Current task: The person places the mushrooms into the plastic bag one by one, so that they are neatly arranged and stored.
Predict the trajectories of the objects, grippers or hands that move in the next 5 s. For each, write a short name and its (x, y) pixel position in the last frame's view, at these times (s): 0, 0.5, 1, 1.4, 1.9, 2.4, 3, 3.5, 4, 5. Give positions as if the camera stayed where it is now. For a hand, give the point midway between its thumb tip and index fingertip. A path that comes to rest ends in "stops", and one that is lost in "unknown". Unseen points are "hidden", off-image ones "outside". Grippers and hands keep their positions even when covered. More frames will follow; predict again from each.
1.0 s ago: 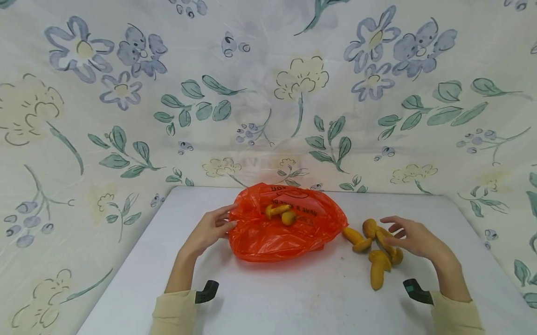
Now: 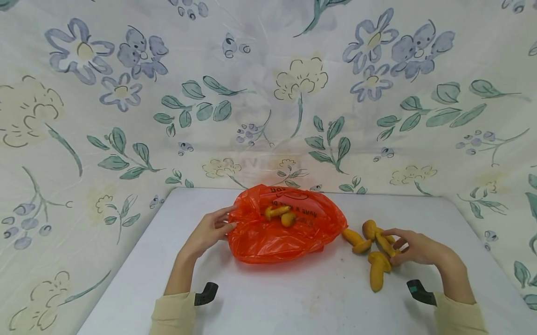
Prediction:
yellow mushroom with wide cap: (388, 248) (389, 246) (388, 245) (391, 241) (390, 236) (387, 230) (386, 226) (387, 221) (383, 219) (370, 214)
right hand: (370, 246) (370, 247) (371, 246) (373, 243) (372, 239) (369, 233) (368, 228) (369, 225) (364, 222) (354, 217)

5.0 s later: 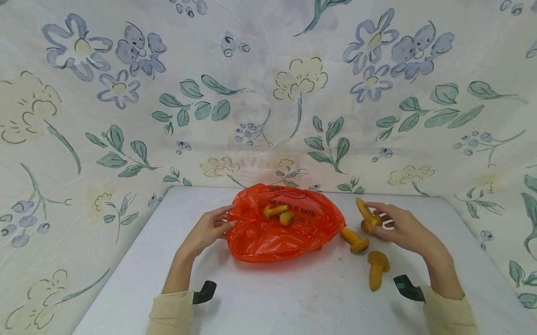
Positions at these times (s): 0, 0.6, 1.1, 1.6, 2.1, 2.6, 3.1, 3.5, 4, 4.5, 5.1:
yellow mushroom with wide cap: (368, 213) (352, 208) (337, 208) (328, 204) (313, 210) (305, 212) (301, 211) (299, 212) (299, 213) stops
right hand: (352, 216) (336, 212) (322, 211) (313, 207) (297, 213) (290, 213) (284, 212) (282, 212) (282, 214) (282, 214) (276, 212)

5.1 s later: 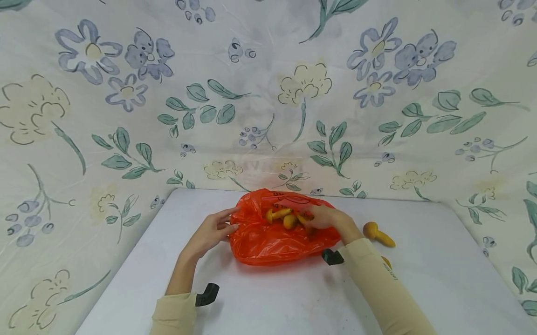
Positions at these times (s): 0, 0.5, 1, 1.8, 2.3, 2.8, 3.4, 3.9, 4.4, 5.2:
right hand: (279, 216) (281, 216) (278, 213) (292, 214) (308, 215) (324, 219) (339, 223) (347, 227) (358, 226) (361, 229)

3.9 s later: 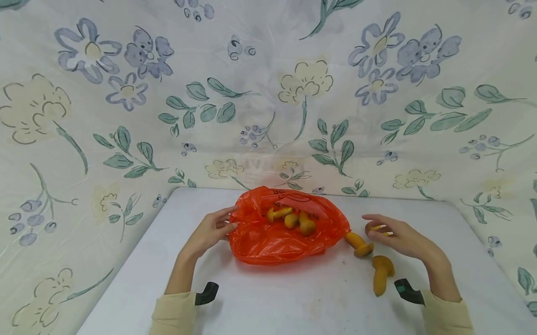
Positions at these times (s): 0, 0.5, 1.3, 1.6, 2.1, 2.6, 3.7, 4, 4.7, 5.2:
right hand: (348, 226) (359, 225) (362, 229) (362, 231) (363, 232) (363, 232) (369, 230) (370, 228) (371, 224) (366, 221)

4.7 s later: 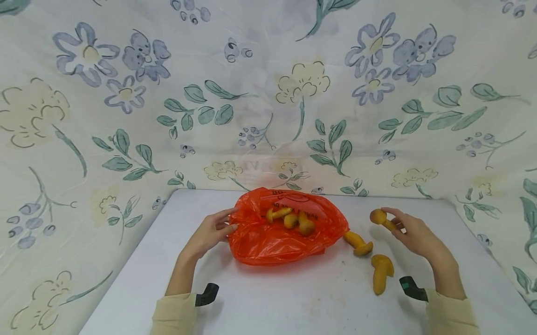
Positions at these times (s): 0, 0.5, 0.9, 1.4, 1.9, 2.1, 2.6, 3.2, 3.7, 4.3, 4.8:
yellow mushroom with round cap: (383, 221) (379, 219) (375, 213) (362, 206) (347, 201) (339, 201) (319, 202) (290, 216) (278, 224) (273, 234) (272, 237)
right hand: (369, 221) (365, 218) (361, 212) (348, 205) (333, 200) (324, 200) (302, 203) (277, 214) (264, 223) (260, 232) (259, 236)

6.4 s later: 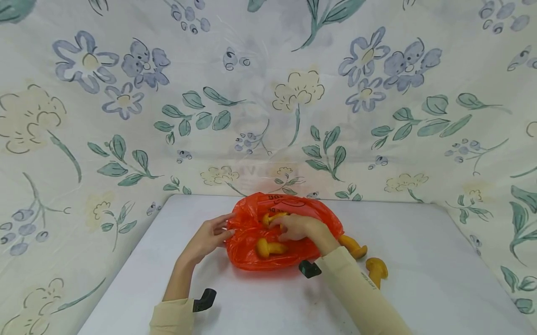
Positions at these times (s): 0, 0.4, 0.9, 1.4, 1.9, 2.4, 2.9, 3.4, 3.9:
right hand: (261, 234) (263, 232) (268, 229) (280, 232) (294, 229) (308, 227) (323, 228) (332, 229) (336, 231)

